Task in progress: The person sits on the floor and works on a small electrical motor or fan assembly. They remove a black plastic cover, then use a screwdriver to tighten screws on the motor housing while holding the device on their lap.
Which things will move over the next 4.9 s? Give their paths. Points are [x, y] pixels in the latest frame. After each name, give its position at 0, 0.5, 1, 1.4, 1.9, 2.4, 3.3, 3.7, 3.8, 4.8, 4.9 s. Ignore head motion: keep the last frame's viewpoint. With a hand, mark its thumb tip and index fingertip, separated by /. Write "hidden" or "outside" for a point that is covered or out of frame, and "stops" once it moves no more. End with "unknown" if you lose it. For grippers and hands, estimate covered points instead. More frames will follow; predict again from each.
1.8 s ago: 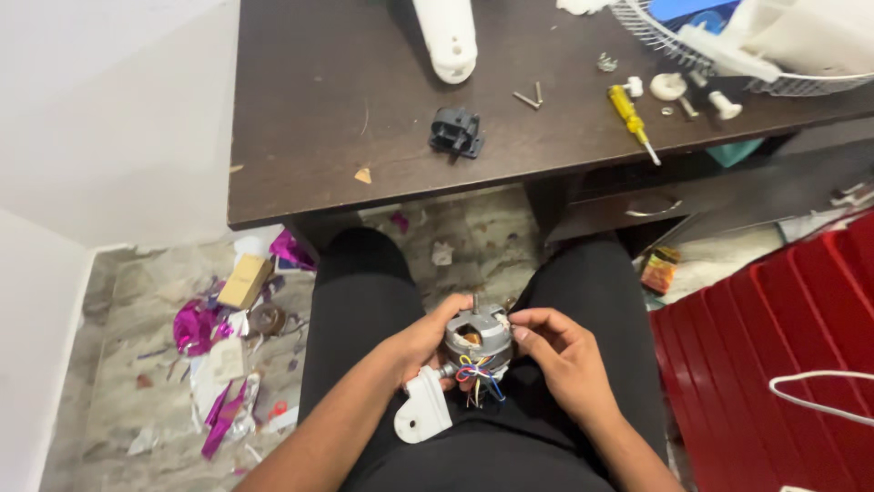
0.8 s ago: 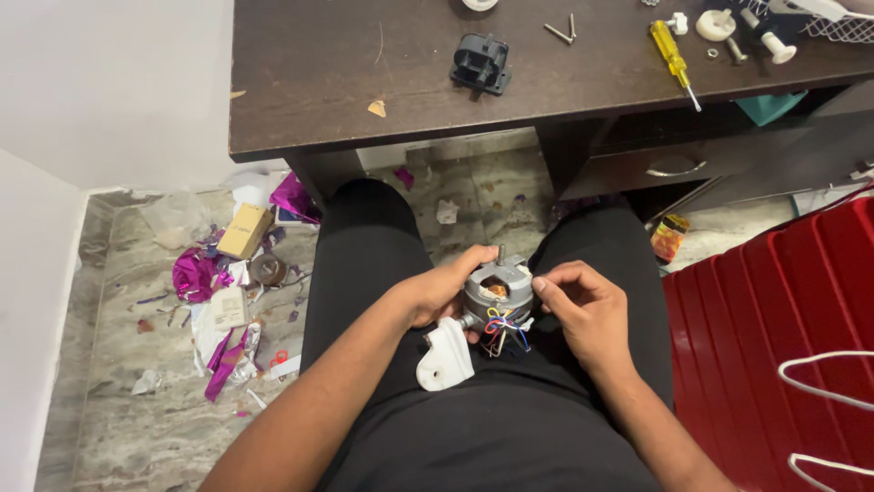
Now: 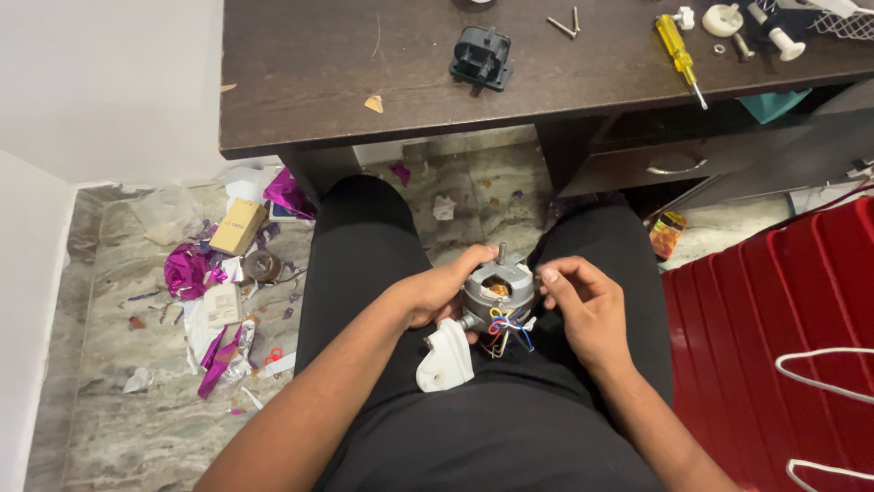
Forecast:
grey fan motor with wires and white bracket: [498, 297] [499, 296] [499, 295] [501, 294] [496, 302] [505, 311] [510, 314] [508, 310] stops
left hand: [492, 249]/[508, 296] [492, 248]/[507, 295] [492, 248]/[507, 294] [491, 248]/[507, 294] [499, 255]/[506, 299] [506, 261]/[510, 293] [514, 263]/[509, 306] [510, 262]/[508, 305] [513, 264]/[502, 315] [501, 264]/[510, 302] [499, 263]/[510, 301]
right hand: [543, 279]/[539, 279] [544, 277]/[539, 278] [543, 279]/[537, 276] [550, 284]/[551, 278] [515, 316]/[513, 299] [514, 323]/[522, 303] [533, 327]/[530, 313] [531, 324]/[530, 311] [529, 322]/[540, 310] [560, 297]/[555, 292] [558, 296]/[556, 297]

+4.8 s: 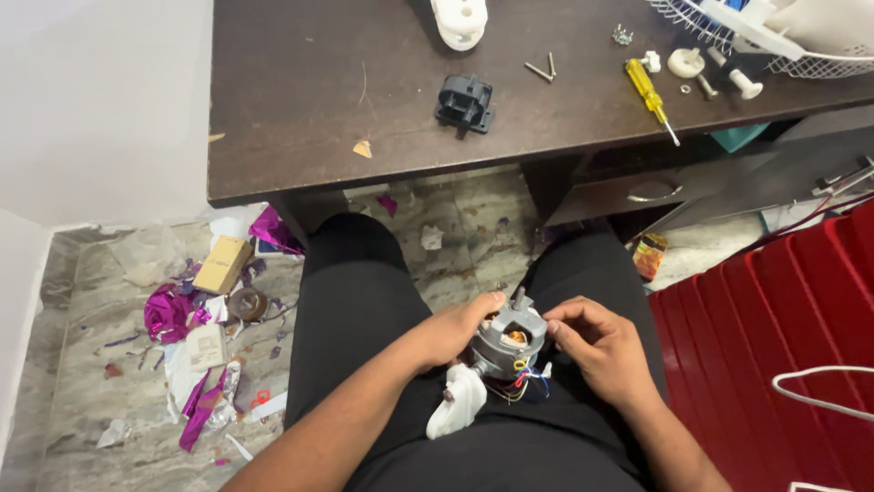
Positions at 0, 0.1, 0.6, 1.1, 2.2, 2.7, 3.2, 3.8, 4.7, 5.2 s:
grey fan motor with wires and white bracket: [509, 342] [509, 336] [506, 351] [543, 287] [488, 295] [472, 291] [475, 296] [447, 272] [473, 284] [503, 345]
long silver screw: [538, 71] [538, 71] [538, 71] [538, 71] [538, 71] [538, 71] [538, 71] [538, 71] [537, 227] [536, 314]
left hand: [495, 294]/[505, 331] [493, 293]/[505, 329] [511, 355]/[487, 304] [424, 251]/[440, 263] [477, 281]/[495, 284] [468, 274]/[481, 278] [472, 283]/[481, 284] [435, 262]/[465, 260] [463, 273]/[479, 279] [516, 348]/[510, 325]
right hand: [554, 325]/[549, 320] [552, 324]/[550, 324] [529, 351]/[495, 303] [575, 281]/[544, 269] [538, 291]/[514, 276] [502, 319]/[498, 304] [499, 321]/[508, 316] [569, 66]/[571, 54] [579, 173]/[584, 176] [543, 312]/[549, 300]

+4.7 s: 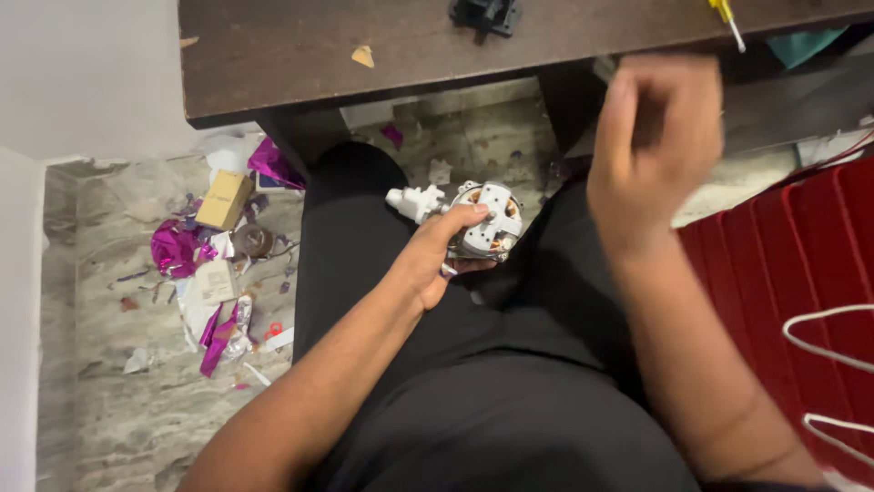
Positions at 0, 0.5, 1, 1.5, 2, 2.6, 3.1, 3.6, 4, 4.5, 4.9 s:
grey fan motor with wires and white bracket: [485, 221] [515, 286] [519, 285] [525, 289] [520, 266] [524, 266] [519, 267] [519, 269] [520, 275] stops
long silver screw: [563, 156] [555, 254] [539, 256] [545, 256] [549, 272] hidden hidden hidden hidden hidden hidden
left hand: [475, 209]/[492, 216] [529, 289]/[522, 265] [532, 285]/[517, 280] [539, 293]/[523, 283] [537, 301]/[500, 266] [539, 307]/[509, 268] [537, 299]/[504, 272] [541, 302]/[497, 272] [541, 309]/[497, 268] [535, 307]/[493, 254] [535, 314]/[495, 253]
right hand: [620, 89]/[625, 93] [562, 252]/[570, 239] [557, 253]/[560, 245] [561, 265]/[565, 255] [564, 280]/[568, 266] [551, 276]/[564, 267] [557, 274]/[566, 267] [554, 277]/[561, 270] [553, 279]/[560, 268] [551, 279]/[560, 272] [559, 269]/[562, 274]

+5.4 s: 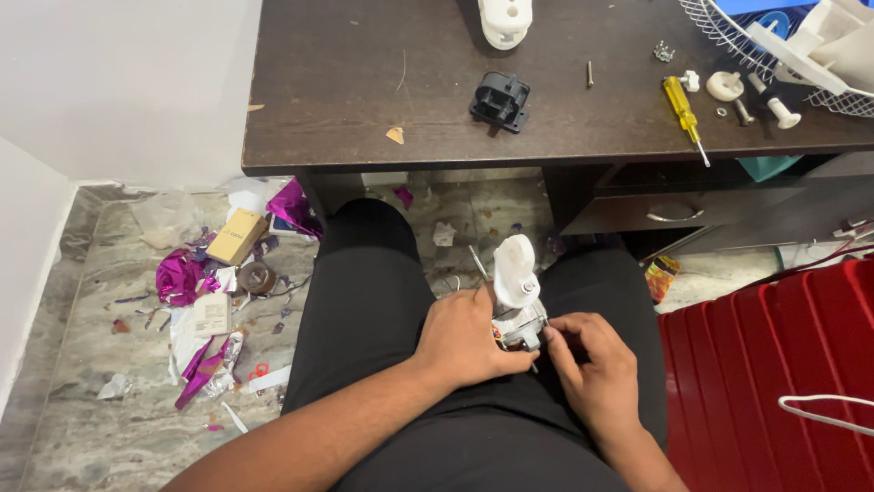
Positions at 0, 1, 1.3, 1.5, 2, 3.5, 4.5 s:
grey fan motor with wires and white bracket: [519, 324] [517, 326] [513, 321] [514, 317] [483, 282] [518, 347] [526, 350]
long silver screw: [589, 74] [589, 74] [589, 74] [589, 74] [589, 74] [572, 365] [562, 369]
left hand: [528, 358]/[495, 306] [524, 351]/[494, 298] [486, 316]/[491, 288] [493, 321]/[491, 282] [473, 270]/[479, 274] [523, 314]/[525, 339] [534, 317]/[526, 351]
right hand: [548, 332]/[557, 326] [558, 337]/[557, 326] [558, 321]/[558, 316] [554, 314]/[560, 313] [616, 93]/[627, 79] [585, 372]/[590, 358] [571, 375]/[579, 367]

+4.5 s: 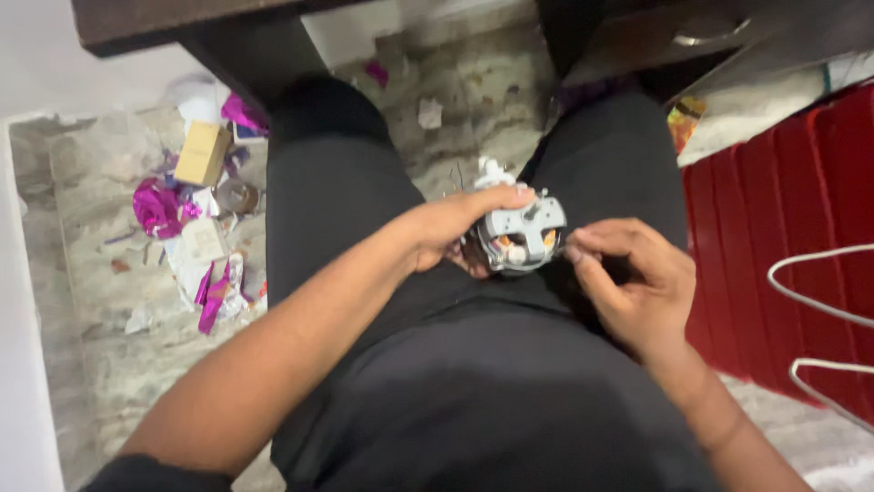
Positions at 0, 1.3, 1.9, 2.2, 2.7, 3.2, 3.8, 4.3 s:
right hand: [575, 250]/[583, 240] [559, 254]/[569, 243] [557, 253]/[577, 253] [565, 253]/[571, 244] [556, 253]/[572, 254] [564, 252]/[572, 249] [567, 249]/[576, 248] [561, 253]/[577, 257]

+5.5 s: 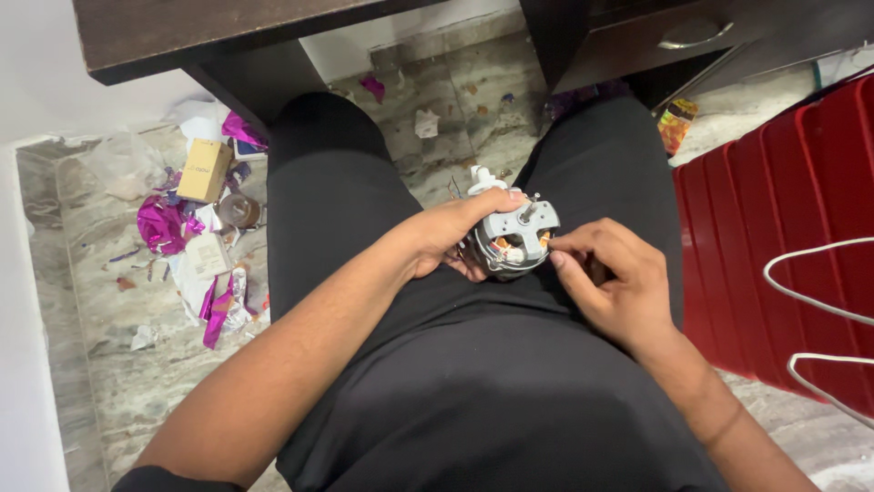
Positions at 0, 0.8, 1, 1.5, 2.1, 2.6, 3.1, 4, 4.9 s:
grey fan motor with wires and white bracket: [515, 236] [511, 238] [512, 245] [498, 239] [510, 210] [527, 192] [525, 201] [522, 209] [507, 247]
left hand: [514, 194]/[516, 239] [512, 197]/[514, 243] [510, 203]/[513, 248] [498, 217]/[500, 231] [472, 180]/[452, 192] [421, 158]/[362, 79] [478, 145]/[459, 131] [459, 159]/[507, 167] [490, 176]/[521, 208]
right hand: [559, 253]/[565, 246] [554, 254]/[560, 248] [557, 260]/[561, 252] [548, 217]/[526, 198] [540, 188]/[506, 193] [570, 175]/[532, 171] [563, 183]/[528, 177] [547, 205]/[543, 175] outside

